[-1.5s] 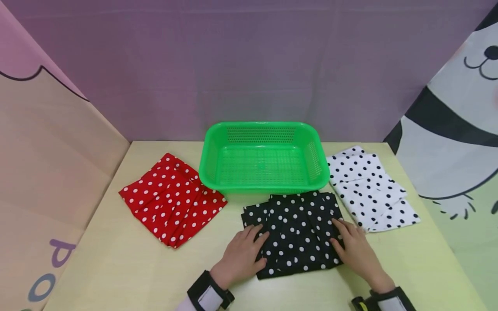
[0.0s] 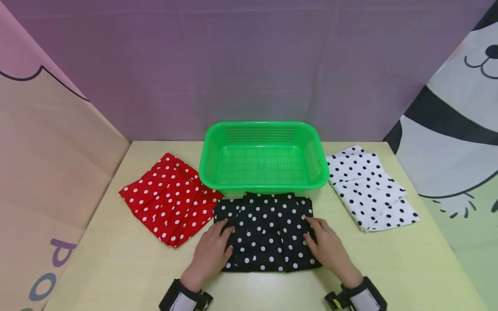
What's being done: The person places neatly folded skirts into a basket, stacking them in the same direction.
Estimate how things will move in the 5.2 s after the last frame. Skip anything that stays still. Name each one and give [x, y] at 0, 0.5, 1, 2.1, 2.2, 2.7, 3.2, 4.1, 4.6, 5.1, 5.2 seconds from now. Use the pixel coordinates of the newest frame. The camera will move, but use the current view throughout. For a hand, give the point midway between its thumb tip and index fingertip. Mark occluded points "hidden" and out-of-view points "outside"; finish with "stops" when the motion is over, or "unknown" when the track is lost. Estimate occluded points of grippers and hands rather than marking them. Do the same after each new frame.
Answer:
black polka-dot skirt: [266, 232] [266, 233] [267, 232] [267, 237] [268, 237] [270, 226] [268, 212] [266, 188] [264, 172] [264, 160] [264, 160]
left hand: [234, 238] [226, 233] [229, 232] [227, 239] [227, 239] [228, 232] [227, 217] [226, 190] [226, 173] [226, 158] [226, 157]
right hand: [307, 225] [311, 222] [310, 226] [309, 231] [310, 232] [314, 224] [313, 210] [309, 184] [307, 167] [307, 154] [307, 154]

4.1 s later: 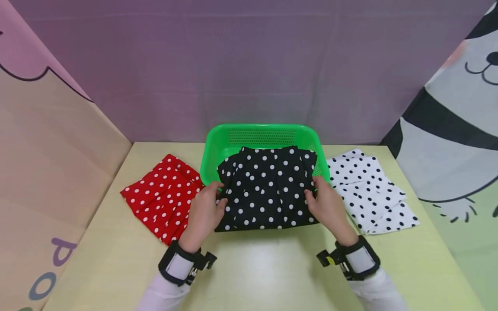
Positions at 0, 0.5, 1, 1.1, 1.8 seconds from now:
black polka-dot skirt: [267, 189] [266, 174] [266, 162] [266, 161] [263, 154]
left hand: [227, 191] [227, 174] [228, 159] [228, 158] [228, 149]
right hand: [310, 186] [308, 168] [308, 157] [308, 156] [303, 148]

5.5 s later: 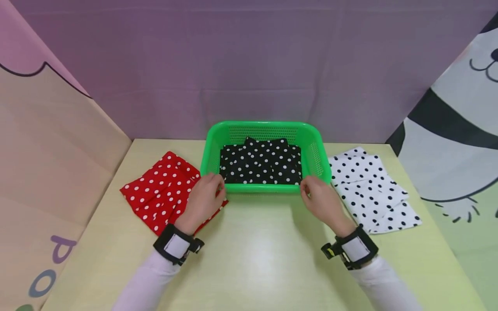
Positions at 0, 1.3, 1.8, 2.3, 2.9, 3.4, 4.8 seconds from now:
red polka-dot skirt: [171, 198] [171, 198] [174, 200] [175, 213] [184, 223] [196, 229] [229, 237]
left hand: [226, 189] [168, 185] [166, 190] [166, 203] [171, 216] [180, 226] [209, 243]
right hand: [304, 190] [293, 215] [292, 217] [287, 220] [272, 224] [240, 236] [262, 240]

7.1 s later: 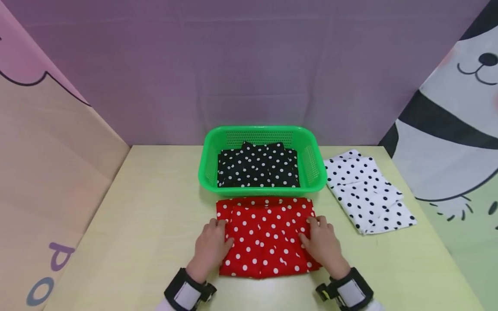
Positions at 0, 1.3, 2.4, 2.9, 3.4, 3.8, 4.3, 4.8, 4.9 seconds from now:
red polka-dot skirt: [267, 237] [267, 237] [265, 237] [265, 228] [264, 203] [263, 192] [264, 173] [263, 162] [263, 162]
left hand: [231, 234] [233, 234] [228, 236] [228, 228] [227, 204] [227, 191] [228, 170] [228, 157] [228, 157]
right hand: [306, 228] [305, 231] [308, 230] [310, 221] [309, 197] [307, 186] [306, 168] [303, 154] [302, 153]

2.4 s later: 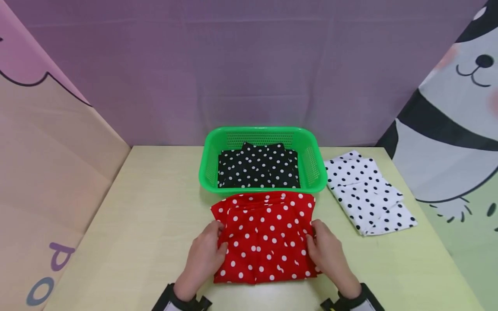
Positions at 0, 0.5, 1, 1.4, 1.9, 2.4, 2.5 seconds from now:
red polka-dot skirt: [265, 238] [266, 228] [264, 204] [264, 193] [265, 174] [264, 163] [264, 163]
left hand: [228, 236] [229, 228] [227, 205] [227, 191] [228, 171] [229, 158] [228, 158]
right hand: [308, 231] [311, 222] [310, 198] [307, 186] [306, 168] [303, 155] [303, 154]

